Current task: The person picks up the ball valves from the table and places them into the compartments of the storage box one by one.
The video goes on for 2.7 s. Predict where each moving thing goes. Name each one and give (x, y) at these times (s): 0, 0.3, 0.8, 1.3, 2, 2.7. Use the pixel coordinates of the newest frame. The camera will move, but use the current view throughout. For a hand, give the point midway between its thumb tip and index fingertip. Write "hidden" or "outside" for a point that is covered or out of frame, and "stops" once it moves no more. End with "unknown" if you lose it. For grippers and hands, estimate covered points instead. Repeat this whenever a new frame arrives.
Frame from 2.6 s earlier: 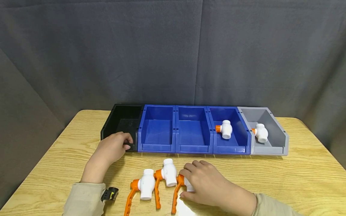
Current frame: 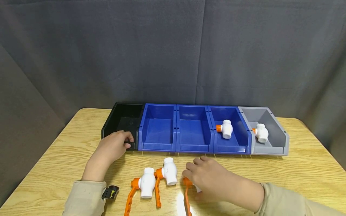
white ball valve with orange handle: (194, 183) (195, 178) (198, 166) (200, 148) (199, 132) (194, 123)
right hand: (192, 182) (192, 177) (194, 165) (195, 149) (194, 135) (190, 126)

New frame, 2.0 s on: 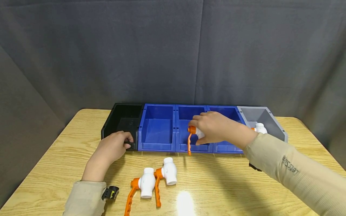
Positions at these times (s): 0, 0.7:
white ball valve with orange handle: (198, 131) (193, 123)
right hand: (193, 135) (189, 126)

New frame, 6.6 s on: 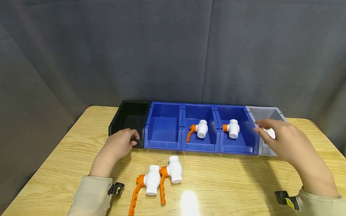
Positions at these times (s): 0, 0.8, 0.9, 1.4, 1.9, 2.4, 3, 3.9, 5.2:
left hand: (140, 139) (140, 139) (140, 138) (136, 134) (137, 129) (147, 139) (161, 153) (184, 164) (184, 169)
right hand: (251, 126) (262, 132) (262, 135) (257, 146) (259, 148) stops

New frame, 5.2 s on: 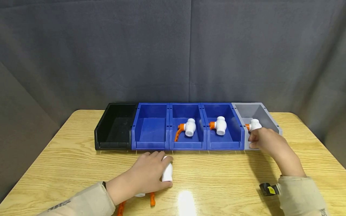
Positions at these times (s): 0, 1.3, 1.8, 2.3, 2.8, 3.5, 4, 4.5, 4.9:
white ball valve with orange handle: (165, 171) (164, 161) (157, 149) (152, 132) (151, 120) (153, 117) (153, 121) (154, 125) (154, 127)
left hand: (173, 168) (173, 156) (164, 146) (159, 131) (158, 120) (159, 118) (159, 121) (160, 124) (160, 126)

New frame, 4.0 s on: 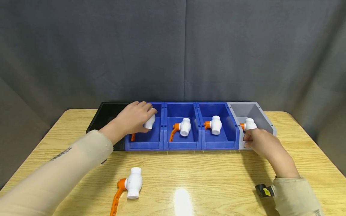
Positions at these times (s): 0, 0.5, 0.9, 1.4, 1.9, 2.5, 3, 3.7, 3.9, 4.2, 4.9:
white ball valve with orange handle: (148, 121) (148, 125) stops
left hand: (154, 121) (155, 124) (155, 126) (155, 127) (154, 126) (153, 128) (149, 132) (146, 147) (146, 153) (149, 163) (151, 176)

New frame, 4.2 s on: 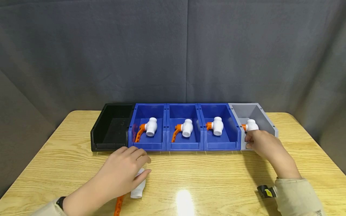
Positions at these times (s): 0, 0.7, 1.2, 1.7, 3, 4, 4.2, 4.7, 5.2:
white ball valve with orange handle: (136, 185) (136, 185) (136, 185) (136, 185) (135, 186) (124, 165) (121, 157) (116, 143) (116, 130)
left hand: (152, 163) (154, 176) (154, 181) (152, 178) (148, 181) (136, 160) (132, 154) (127, 144) (127, 131)

